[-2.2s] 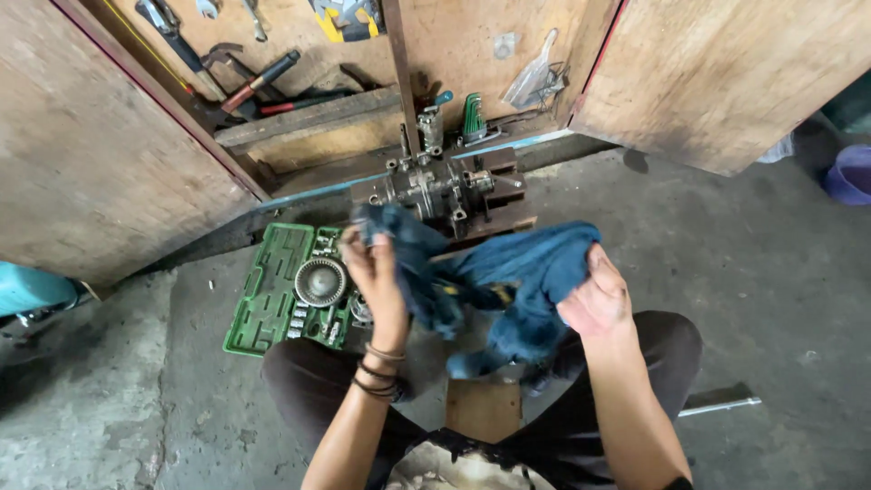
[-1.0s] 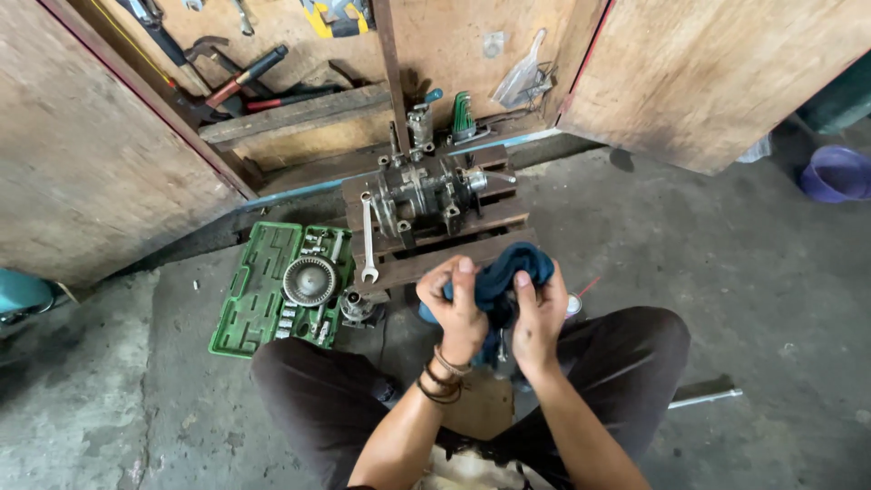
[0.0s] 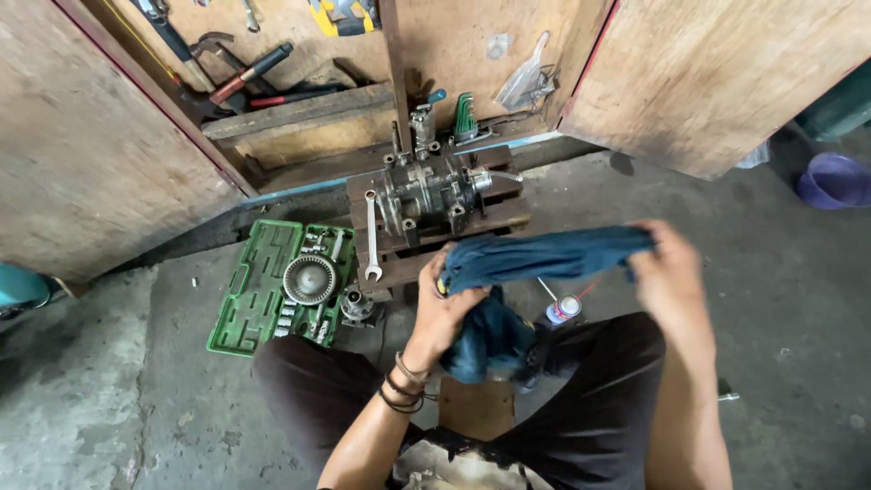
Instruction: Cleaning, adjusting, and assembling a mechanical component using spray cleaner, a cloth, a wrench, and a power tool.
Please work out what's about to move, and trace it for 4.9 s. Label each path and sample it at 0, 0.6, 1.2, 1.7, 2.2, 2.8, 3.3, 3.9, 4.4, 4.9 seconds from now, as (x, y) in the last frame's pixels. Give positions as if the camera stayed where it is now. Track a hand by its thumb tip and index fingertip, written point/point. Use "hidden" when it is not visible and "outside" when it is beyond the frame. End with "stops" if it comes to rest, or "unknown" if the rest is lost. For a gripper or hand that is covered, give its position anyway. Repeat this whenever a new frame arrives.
blue cloth rag: (504, 279) (507, 228) (509, 219) (484, 221) (491, 214) (508, 225) (516, 229) (496, 128) (469, 220) (477, 220)
left hand: (502, 300)/(487, 270) (527, 216)/(510, 164) (508, 189)/(492, 159) (540, 248)/(495, 204) (507, 249)/(466, 220) (502, 211)/(504, 163) (507, 208)/(505, 167) (512, 211)/(504, 171) (496, 213)/(499, 174) (487, 270)/(488, 209)
right hand: (649, 245)/(648, 221) (553, 208)/(549, 166) (530, 169)/(510, 150) (478, 195)/(494, 156) (498, 203)/(497, 146) (499, 255)/(520, 205) (502, 280)/(542, 259) (526, 111)/(516, 93) (478, 179)/(478, 167) (508, 209)/(492, 179)

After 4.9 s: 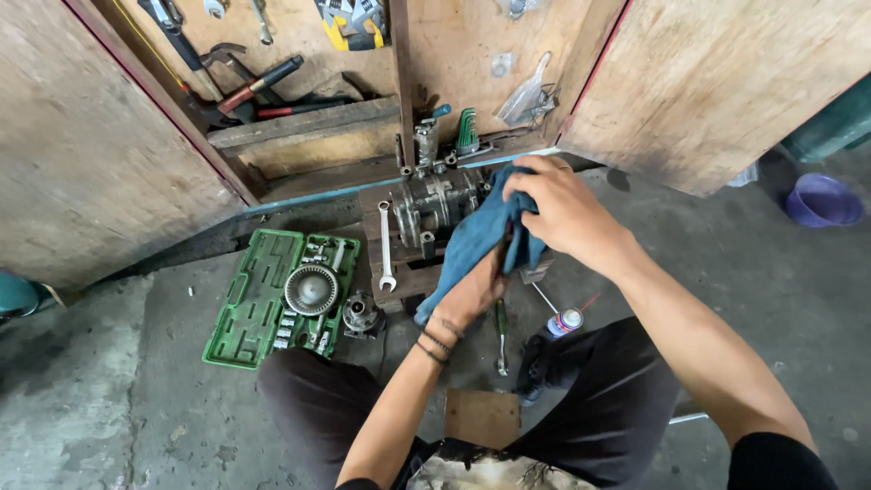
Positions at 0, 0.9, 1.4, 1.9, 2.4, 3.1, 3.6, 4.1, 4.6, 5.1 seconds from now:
blue cloth rag: (493, 229) (528, 210) (516, 231) (509, 249) (493, 240) (496, 248) (500, 240) (493, 245) (492, 256) (490, 269)
left hand: (501, 278)/(503, 218) (513, 232)/(513, 201) (471, 160)/(451, 138) (474, 184)/(436, 193) (461, 196)/(439, 210) (461, 208)/(437, 224) (456, 214)/(437, 231) (454, 204)/(433, 223) stops
right hand: (524, 218)/(508, 188) (472, 188)/(520, 162) (507, 194)/(526, 179) (504, 228)/(536, 222) (495, 250)/(525, 232) (499, 250)/(515, 262) (499, 248)/(513, 261) (491, 251)/(507, 267) (493, 262)/(511, 276) (500, 273)/(513, 287)

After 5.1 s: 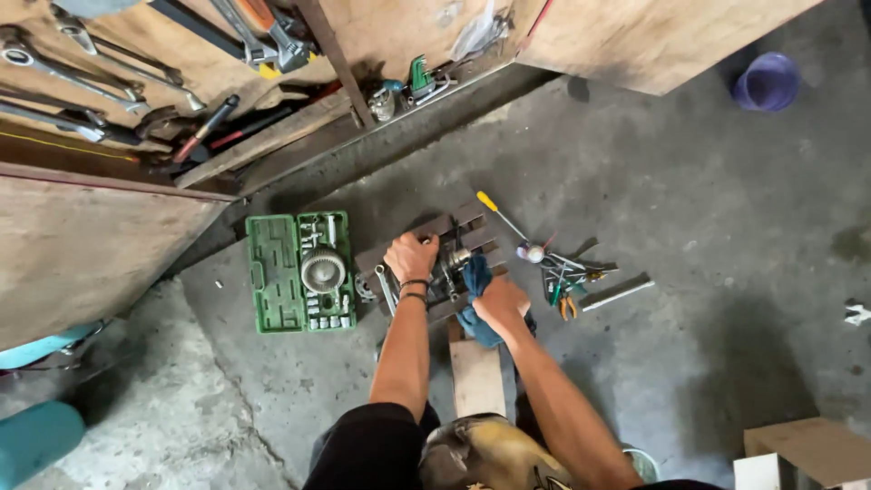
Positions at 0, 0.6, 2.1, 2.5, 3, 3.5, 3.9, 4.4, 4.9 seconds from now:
left hand: (430, 232)/(419, 240) (429, 235)/(416, 246) (429, 234)/(414, 248) (431, 238)/(415, 251) (432, 236)/(416, 249) (434, 241)/(418, 257) (429, 254)/(414, 265) (431, 248)/(416, 261) (434, 235)/(418, 247)
right hand: (483, 296)/(494, 293) (475, 294)/(490, 298) (475, 288)/(490, 290) (474, 292)/(489, 295) (476, 288)/(487, 292) (471, 300)/(491, 298) (475, 317)/(491, 316) (474, 307)/(491, 303) (476, 297)/(489, 296)

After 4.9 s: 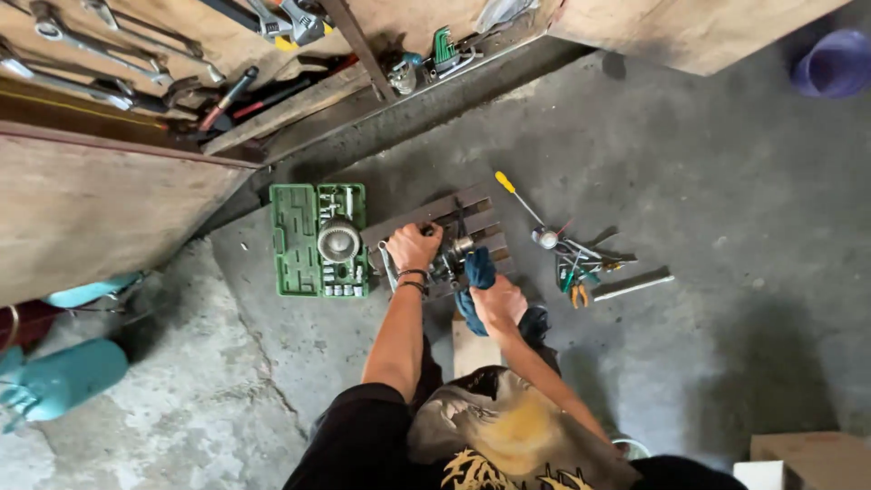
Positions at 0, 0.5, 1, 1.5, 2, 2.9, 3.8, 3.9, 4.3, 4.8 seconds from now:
left hand: (435, 227)/(420, 238) (431, 234)/(417, 244) (432, 231)/(423, 236) (434, 230)/(419, 241) (434, 243)/(419, 253) (432, 247)/(423, 253) (431, 237)/(417, 249) stops
right hand: (473, 291)/(487, 292) (473, 290)/(485, 295) (471, 291)/(484, 294) (471, 291)/(484, 297) (470, 302)/(486, 304) (470, 311)/(487, 313) (476, 297)/(491, 296) (477, 296)/(489, 298) (475, 300)/(491, 297) (472, 304)/(491, 305)

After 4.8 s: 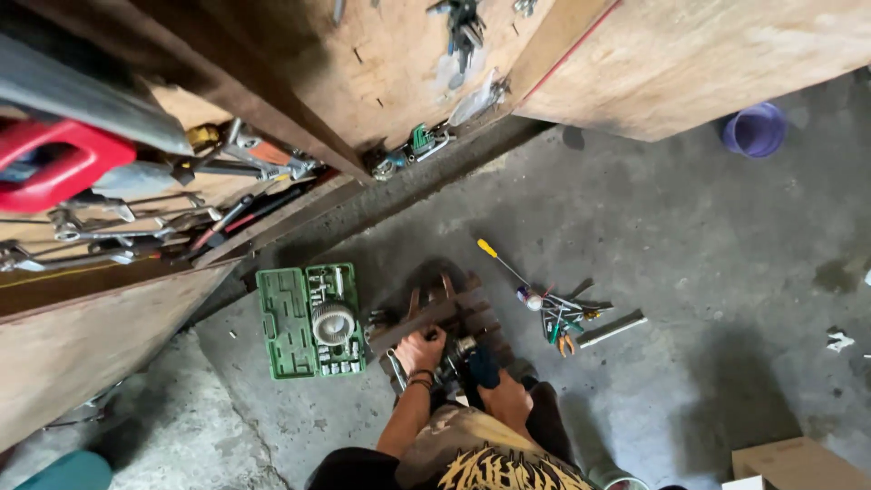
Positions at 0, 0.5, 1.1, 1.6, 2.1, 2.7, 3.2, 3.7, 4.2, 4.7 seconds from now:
blue cloth rag: (482, 367) (480, 371) (483, 358) (486, 355) (505, 381) (566, 343) (515, 310) (505, 412) (487, 395) (526, 344)
left hand: (437, 322)/(431, 330) (434, 328)/(421, 339) (440, 316)/(429, 319) (443, 311)/(428, 315) (448, 305)/(430, 311) (450, 344)/(444, 333) (444, 371)/(444, 363) (483, 402)/(486, 405) (468, 390)/(474, 386) (453, 367)/(452, 357)
right hand: (478, 382)/(494, 376) (479, 381)/(492, 381) (481, 376)/(500, 366) (484, 375)/(502, 366) (504, 395)/(520, 382) (558, 357)/(572, 342) (515, 319)/(529, 304) (513, 399)/(526, 385) (492, 363)/(491, 378) (541, 323)/(537, 328)

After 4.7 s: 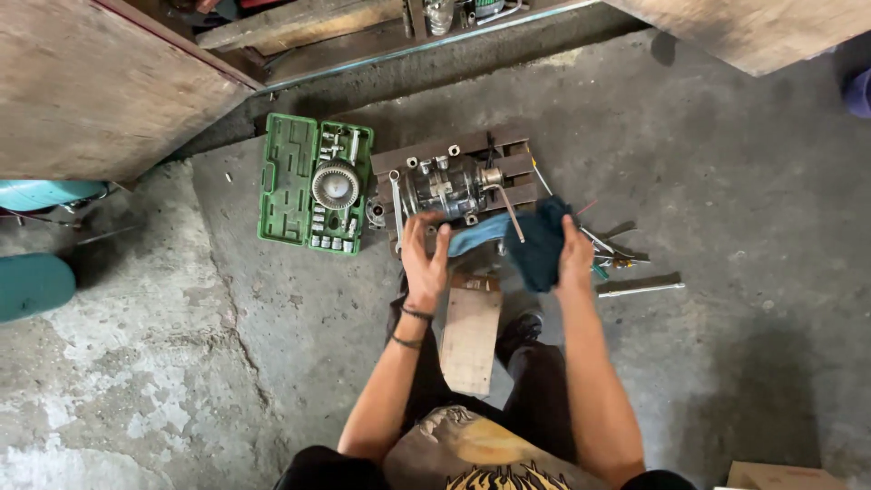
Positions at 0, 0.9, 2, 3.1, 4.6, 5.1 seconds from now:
blue cloth rag: (533, 245) (505, 231) (542, 266) (506, 248) (494, 259) (577, 297)
left hand: (444, 224)/(446, 216) (459, 188)/(440, 154) (461, 210)/(449, 183) (490, 235)/(481, 228) (449, 172)/(433, 153) (451, 169)/(433, 149)
right hand: (559, 219)/(551, 232) (497, 242)/(527, 230) (572, 265)/(572, 251) (537, 220)/(552, 216) (490, 237)/(492, 239) (585, 278)/(573, 273)

